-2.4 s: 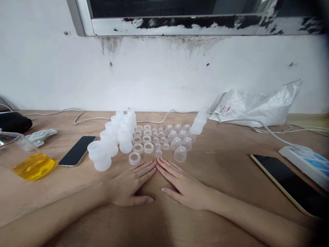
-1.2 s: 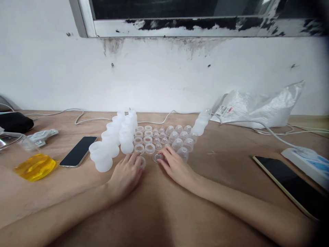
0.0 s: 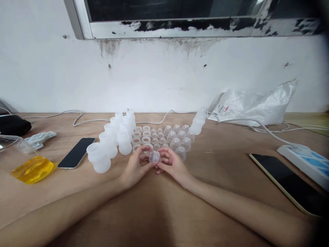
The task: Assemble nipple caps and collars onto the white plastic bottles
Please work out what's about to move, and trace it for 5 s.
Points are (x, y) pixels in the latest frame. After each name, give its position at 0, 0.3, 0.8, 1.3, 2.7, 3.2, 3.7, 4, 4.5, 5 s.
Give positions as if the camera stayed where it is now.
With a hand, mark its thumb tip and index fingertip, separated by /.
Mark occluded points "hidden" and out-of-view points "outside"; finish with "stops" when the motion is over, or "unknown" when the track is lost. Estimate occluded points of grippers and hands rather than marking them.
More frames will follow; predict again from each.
clear silicone nipple: (156, 158) (155, 157) (154, 160) (154, 162) (155, 159) (154, 159) (154, 159) (154, 159) (153, 154) (155, 151)
left hand: (156, 163)/(151, 151) (156, 162)/(153, 151) (157, 161)/(157, 154) (155, 158)/(153, 159) (154, 159)/(150, 156) (153, 159)/(149, 155) (154, 158)/(149, 157) (153, 158)/(149, 159) (151, 156)/(148, 156) (137, 179)/(139, 170)
right hand: (155, 163)/(158, 153) (158, 158)/(158, 152) (155, 160)/(157, 153) (155, 157)/(158, 159) (155, 158)/(160, 155) (154, 158)/(159, 154) (153, 158)/(159, 156) (155, 159)/(159, 156) (155, 157)/(156, 150) (153, 161)/(152, 149)

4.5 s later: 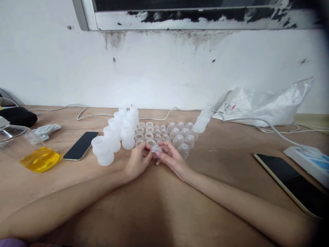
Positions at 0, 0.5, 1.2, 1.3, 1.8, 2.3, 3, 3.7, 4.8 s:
translucent screw collar ring: (156, 151) (156, 149) (158, 150) (162, 149) (168, 150) (167, 151) (165, 154) (168, 152) (164, 151)
clear silicone nipple: (157, 150) (158, 147) (162, 149) (165, 149) (173, 150) (173, 152) (172, 154) (174, 154) (170, 151)
white plastic bottle: (103, 151) (103, 151) (122, 156) (137, 153) (148, 150) stops
left hand: (154, 151)/(151, 152) (140, 172)/(143, 164) (127, 161)/(122, 148) (140, 162)/(137, 148) (149, 157)/(148, 142) (151, 161)/(150, 148) (150, 162)/(152, 149) (150, 161)/(150, 147) (150, 161)/(149, 147)
right hand: (158, 152)/(159, 145) (156, 156)/(155, 144) (158, 157)/(159, 145) (161, 156)/(163, 144) (167, 157)/(169, 143) (165, 159)/(167, 145) (165, 163)/(164, 146) (165, 159)/(161, 144) (163, 152)/(167, 162)

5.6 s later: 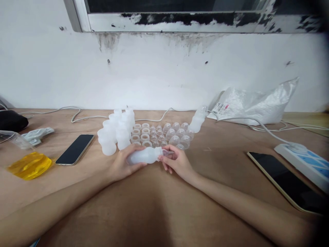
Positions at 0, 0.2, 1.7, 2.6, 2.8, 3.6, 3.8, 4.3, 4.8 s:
translucent screw collar ring: (159, 154) (159, 153) (159, 153) (165, 156) (163, 155) (152, 142) (153, 141) (155, 144) (159, 149)
clear silicone nipple: (166, 153) (166, 152) (166, 153) (172, 155) (170, 154) (159, 139) (159, 138) (161, 142) (165, 146)
white plastic bottle: (143, 156) (144, 155) (144, 156) (148, 160) (148, 160) (141, 150) (141, 149) (143, 151) (145, 154)
clear dome cap: (180, 149) (180, 149) hidden hidden hidden (178, 152) (178, 153) (172, 140) (167, 146)
left hand: (145, 162)/(145, 149) (146, 162)/(145, 149) (146, 164)/(146, 149) (148, 171)/(150, 151) (148, 169)/(149, 152) (142, 157)/(140, 147) (142, 155)/(140, 147) (143, 156)/(141, 151) (146, 161)/(144, 153)
right hand: (158, 158)/(160, 153) (158, 157)/(159, 149) (159, 162)/(158, 148) (162, 162)/(163, 153) (160, 160)/(162, 153) (177, 150)/(178, 140) (177, 155)/(176, 147) (179, 140)/(177, 135) (169, 148)/(168, 140)

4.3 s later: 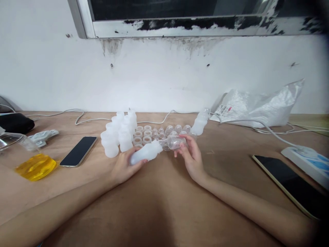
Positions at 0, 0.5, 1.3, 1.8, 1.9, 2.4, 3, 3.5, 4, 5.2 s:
translucent screw collar ring: (157, 147) (161, 151) (161, 155) (165, 152) (180, 137) (220, 120) (214, 121) stops
clear silicone nipple: (163, 144) (168, 149) (167, 153) (171, 149) (188, 133) (225, 114) (218, 117) (217, 116) hidden (216, 115)
white plastic bottle: (145, 153) (148, 157) (147, 159) (150, 159) (162, 145) (214, 129) (208, 131) stops
clear dome cap: (175, 143) (170, 149) (168, 153) (173, 148) (190, 132) (226, 113) (219, 116) (218, 115) stops
left hand: (146, 159)/(144, 153) (149, 163)/(147, 156) (148, 166)/(147, 156) (149, 171)/(147, 151) (149, 171)/(147, 145) (151, 176)/(156, 159) (152, 176)/(156, 160) (152, 176)/(156, 161) (151, 189)/(158, 159) (150, 191)/(158, 161)
right hand: (182, 143)/(179, 137) (172, 151)/(170, 143) (167, 156)/(164, 147) (173, 154)/(170, 141) (188, 137)/(187, 125) (216, 115)/(225, 111) (210, 118)/(218, 115) (210, 119)/(217, 113) (183, 143)/(181, 121) unknown

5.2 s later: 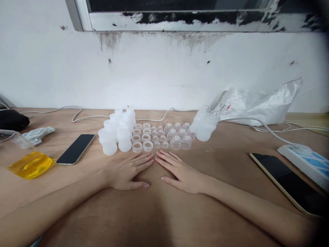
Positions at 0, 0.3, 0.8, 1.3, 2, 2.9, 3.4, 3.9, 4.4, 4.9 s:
translucent screw collar ring: (148, 145) (148, 145) (148, 145) (148, 147) (150, 152) (152, 151) (155, 156) (156, 156) (153, 156) (152, 157)
clear silicone nipple: (165, 144) (165, 144) (165, 144) (165, 144) (161, 161) (155, 152) (157, 156) (157, 156) (153, 160) (152, 159)
left hand: (148, 189)/(157, 159) (148, 189)/(157, 159) (147, 165)/(151, 154) (148, 151)/(150, 149) (150, 157)/(150, 148) (152, 159)/(152, 146) (154, 164)/(156, 150) (154, 163)/(156, 152) (151, 157)/(150, 154) (151, 156)/(149, 154)

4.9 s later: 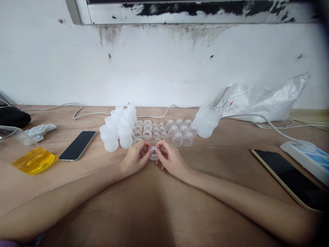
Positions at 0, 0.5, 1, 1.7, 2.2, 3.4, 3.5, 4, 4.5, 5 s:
translucent screw collar ring: (154, 153) (153, 152) (154, 150) (154, 151) (154, 149) (155, 153) (155, 152) (153, 146) (160, 146) (161, 146)
clear silicone nipple: (154, 155) (153, 154) (154, 153) (154, 153) (154, 151) (155, 154) (155, 154) (153, 149) (164, 144) (165, 144)
left hand: (153, 152)/(151, 151) (152, 150)/(150, 150) (152, 153)/(150, 149) (152, 154)/(150, 150) (154, 151)/(152, 146) (156, 148)/(152, 148) (155, 148)/(152, 147) (151, 146)/(149, 145) (145, 144)/(146, 131) (132, 133)/(119, 125)
right hand: (156, 151)/(157, 152) (153, 154)/(156, 150) (153, 154)/(158, 149) (154, 154)/(159, 150) (158, 149)/(152, 144) (155, 146)/(152, 148) (155, 146)/(152, 146) (155, 149)/(159, 142) stops

